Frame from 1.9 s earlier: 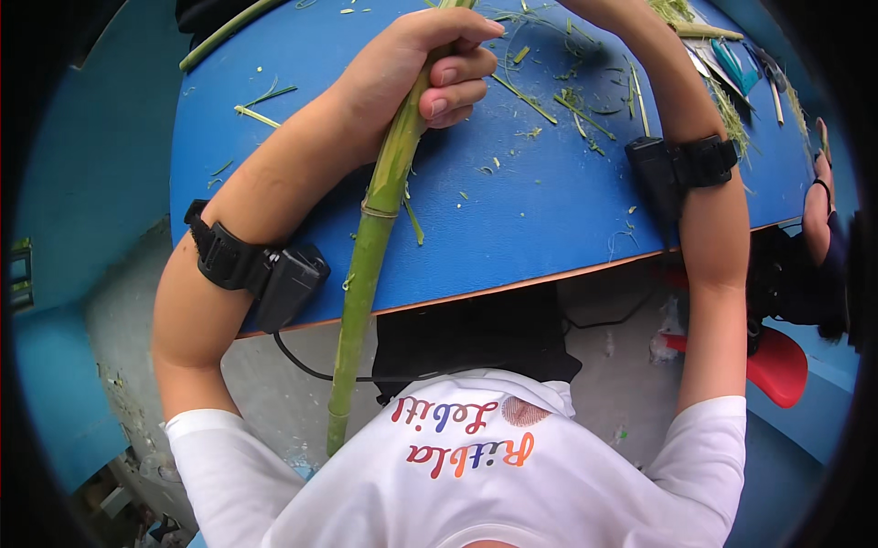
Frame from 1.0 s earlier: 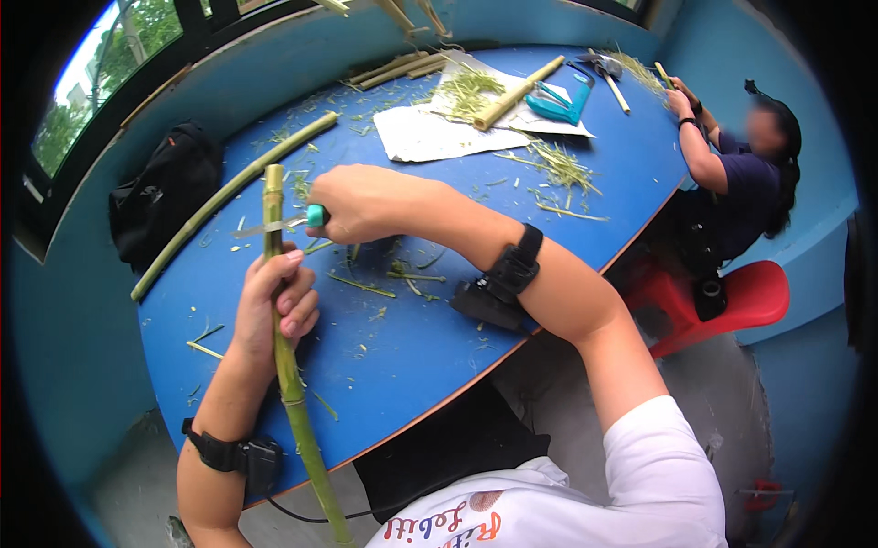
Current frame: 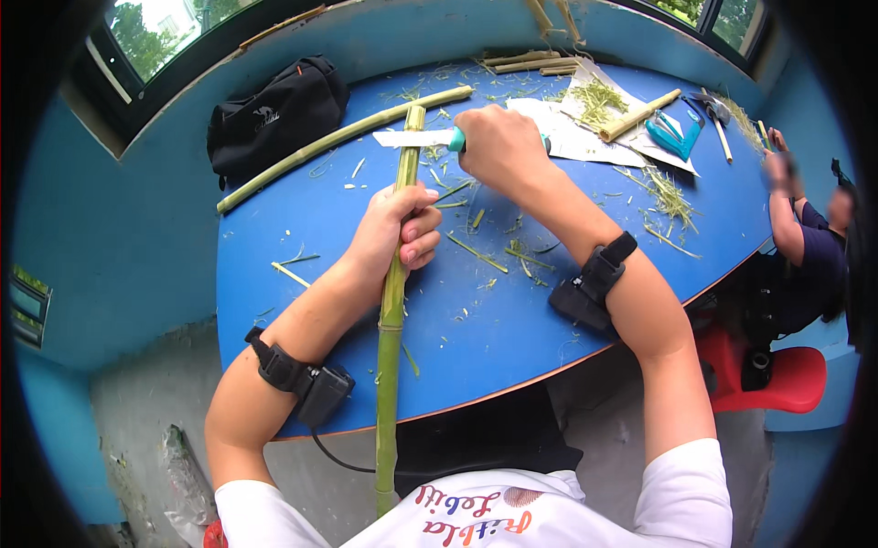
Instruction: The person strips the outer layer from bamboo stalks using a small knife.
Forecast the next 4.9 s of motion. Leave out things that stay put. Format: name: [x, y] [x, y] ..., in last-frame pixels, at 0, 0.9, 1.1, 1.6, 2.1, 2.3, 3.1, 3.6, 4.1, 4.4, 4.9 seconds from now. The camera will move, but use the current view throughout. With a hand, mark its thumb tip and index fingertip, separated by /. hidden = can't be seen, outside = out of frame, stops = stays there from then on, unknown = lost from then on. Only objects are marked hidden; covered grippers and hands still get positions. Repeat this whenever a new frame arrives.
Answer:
green bamboo stalk: [391, 315] [386, 330] [387, 321] [391, 330] [376, 328] [367, 323] [380, 313] [387, 319] [405, 259] [405, 243] [406, 237]
teal-handled utility knife: [454, 140] [478, 140] [483, 142] [487, 169] [464, 165] [461, 159] [465, 176] [476, 159] [504, 164] [509, 186] [550, 148]
left hand: [437, 192]/[430, 199] [419, 170]/[438, 186] [407, 161]/[434, 175] [434, 181]/[441, 196] [402, 188]/[415, 203] [387, 180]/[409, 196] [425, 204]/[417, 199] [444, 215]/[425, 209] [487, 181]/[473, 171] [487, 179]/[488, 178] [486, 176]/[486, 171]
right hand: [476, 149]/[475, 143] [464, 156]/[497, 157] [466, 158]/[497, 157] [471, 183]/[501, 181] [448, 180]/[475, 178] [446, 175]/[468, 172] [454, 191]/[475, 184] [480, 173]/[484, 168] [517, 170]/[517, 169] [523, 196]/[526, 188] [559, 162]/[563, 160]

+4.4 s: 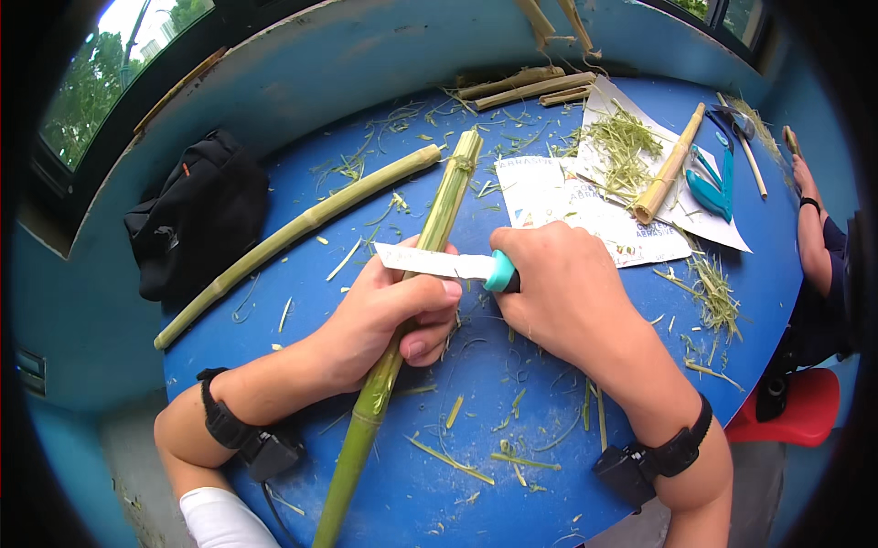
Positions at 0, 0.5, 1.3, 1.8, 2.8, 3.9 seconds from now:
green bamboo stalk: [372, 401] [369, 411] [358, 398] [345, 391] [355, 385] [342, 383]
teal-handled utility knife: [497, 270] [547, 210] [511, 206] [469, 222] [483, 218] [490, 229]
left hand: [469, 295]/[469, 283] [467, 301]/[466, 280] [416, 234]/[461, 241] [373, 215]/[425, 241] [391, 240]/[434, 261] [373, 224]/[428, 250]
right hand: [516, 282]/[519, 269] [560, 229]/[565, 225] [508, 237]/[542, 200] [473, 246]/[499, 246] [466, 239]/[507, 228] [478, 264]/[525, 249]

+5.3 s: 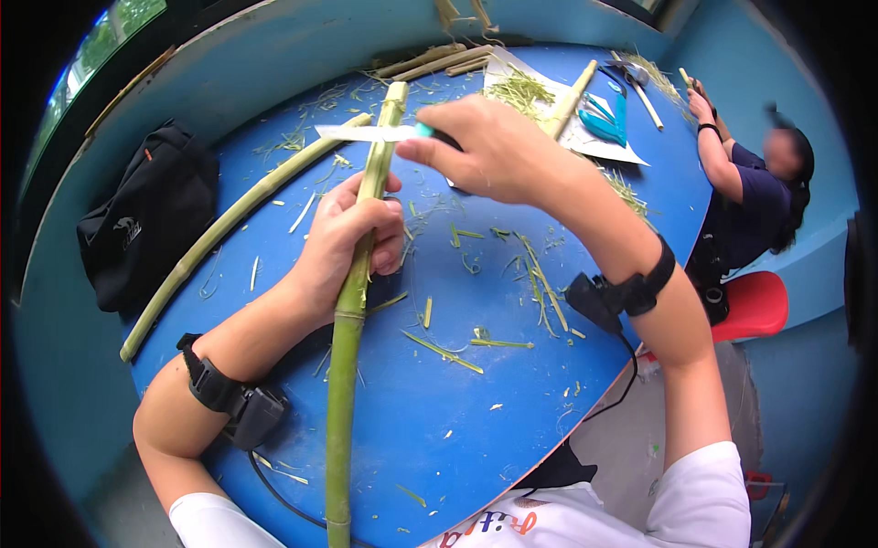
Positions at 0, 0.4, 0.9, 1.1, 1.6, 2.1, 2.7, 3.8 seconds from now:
green bamboo stalk: [351, 304] [337, 320] [336, 319] [329, 318] [342, 328] [341, 324] [340, 325] [352, 326]
teal-handled utility knife: [421, 132] [419, 149] [455, 124] [429, 160] [456, 122] [426, 174] [433, 154] [432, 179]
left hand: [395, 199]/[397, 188] [394, 225]/[389, 204] [395, 217]/[392, 200] [384, 213]/[385, 200] [392, 227]/[382, 220] [397, 220]/[386, 215] [391, 224]/[381, 216] [402, 234]/[394, 228]
right hand: [404, 152]/[442, 145] [408, 173]/[441, 160] [437, 142]/[478, 148] [417, 181]/[455, 175] [432, 147]/[472, 151] [413, 194]/[454, 188] [418, 173]/[462, 172] [420, 194]/[456, 191]

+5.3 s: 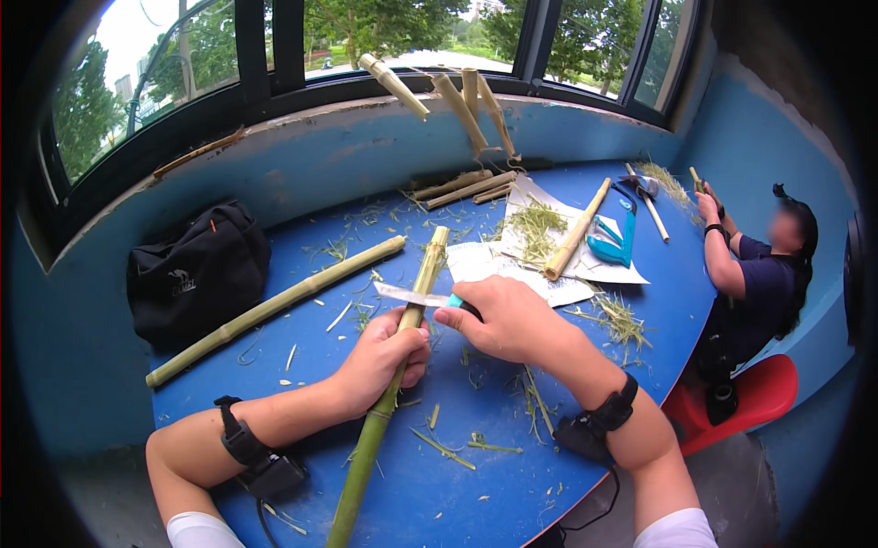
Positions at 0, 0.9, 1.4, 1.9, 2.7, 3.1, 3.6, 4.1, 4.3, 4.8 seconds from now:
green bamboo stalk: [383, 404] [381, 404] [379, 408] [373, 408] [370, 409] [375, 409] [375, 414] [369, 448] [357, 427] [360, 416]
teal-handled utility knife: [453, 301] [454, 304] [500, 245] [455, 298] [455, 301] [460, 273] [455, 290] [556, 205] [471, 255] [456, 274]
left hand: [434, 333]/[430, 336] [426, 319]/[428, 330] [431, 333]/[427, 338] [431, 337]/[422, 335] [421, 340]/[418, 334] [425, 346]/[415, 335] [425, 347]/[419, 340] [427, 392]/[418, 377] [410, 357]/[402, 347] [413, 341]/[412, 338]
right hand: [444, 317]/[474, 317] [444, 321]/[475, 317] [492, 249]/[515, 268] [444, 314]/[474, 314] [445, 318]/[472, 313] [451, 287]/[482, 288] [442, 309]/[474, 307] [526, 214]/[539, 237] [460, 254]/[490, 272] [444, 282]/[477, 292]

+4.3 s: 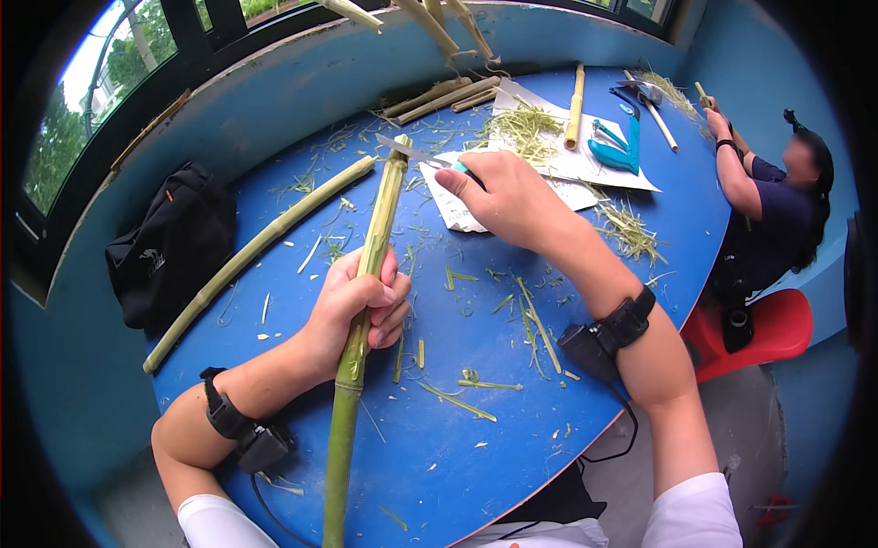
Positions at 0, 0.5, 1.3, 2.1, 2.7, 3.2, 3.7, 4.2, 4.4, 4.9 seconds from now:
green bamboo stalk: [350, 375] [352, 363] [346, 358] [360, 377] [354, 387] [357, 423] [362, 390] [355, 373] [366, 378] [373, 390]
teal-handled utility knife: [457, 169] [442, 191] [433, 214] [466, 178] [444, 209] [495, 141] [460, 191] [455, 170] [453, 173] [442, 194]
left hand: [397, 289]/[388, 279] [397, 271]/[398, 268] [390, 242]/[397, 249] [408, 271]/[402, 259] [408, 271]/[392, 261] [419, 305]/[404, 287] [425, 276]/[412, 264] [417, 265]/[403, 254] [418, 268]/[401, 260] [417, 260]/[413, 268]
right hand: [443, 168]/[481, 185] [428, 201]/[468, 208] [422, 228]/[456, 227] [445, 196]/[483, 194] [427, 230]/[470, 226] [474, 152]/[508, 167] [445, 204]/[491, 212] [439, 186]/[482, 188] [436, 187]/[479, 190] [427, 207]/[470, 216]

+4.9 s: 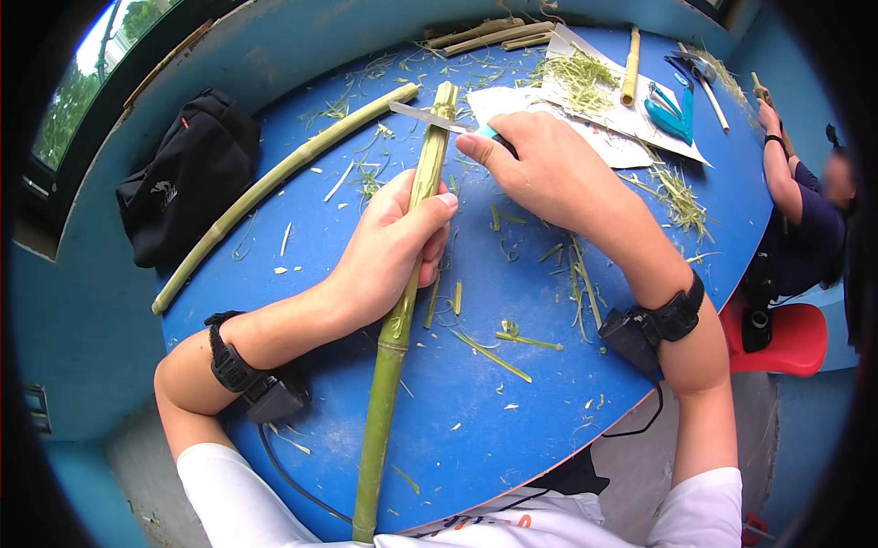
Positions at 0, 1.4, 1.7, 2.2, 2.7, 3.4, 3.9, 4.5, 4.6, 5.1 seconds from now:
green bamboo stalk: [395, 334] [376, 318] [367, 290] [386, 278] [371, 305] [341, 306] [342, 309] [354, 305] [354, 303] [364, 314]
teal-handled utility knife: [486, 133] [491, 127] [475, 153] [459, 158] [499, 97] [452, 117] [458, 119] [447, 105] [444, 106] [453, 109]
left hand: [455, 198]/[449, 207] [442, 204]/[432, 197] [431, 200]/[418, 200] [439, 200]/[422, 194] [431, 206]/[418, 198] [395, 204]/[391, 205] [400, 193]/[401, 194] [409, 194]/[401, 193] [409, 195]/[401, 191] [412, 201]/[402, 192]
right hand: [469, 144]/[512, 159] [473, 139]/[512, 141] [459, 165]/[494, 172] [450, 175]/[483, 176] [480, 109]/[509, 124] [433, 139]/[472, 137] [440, 137]/[478, 140] [431, 120]/[468, 120] [426, 122]/[464, 124] [431, 129]/[469, 129]

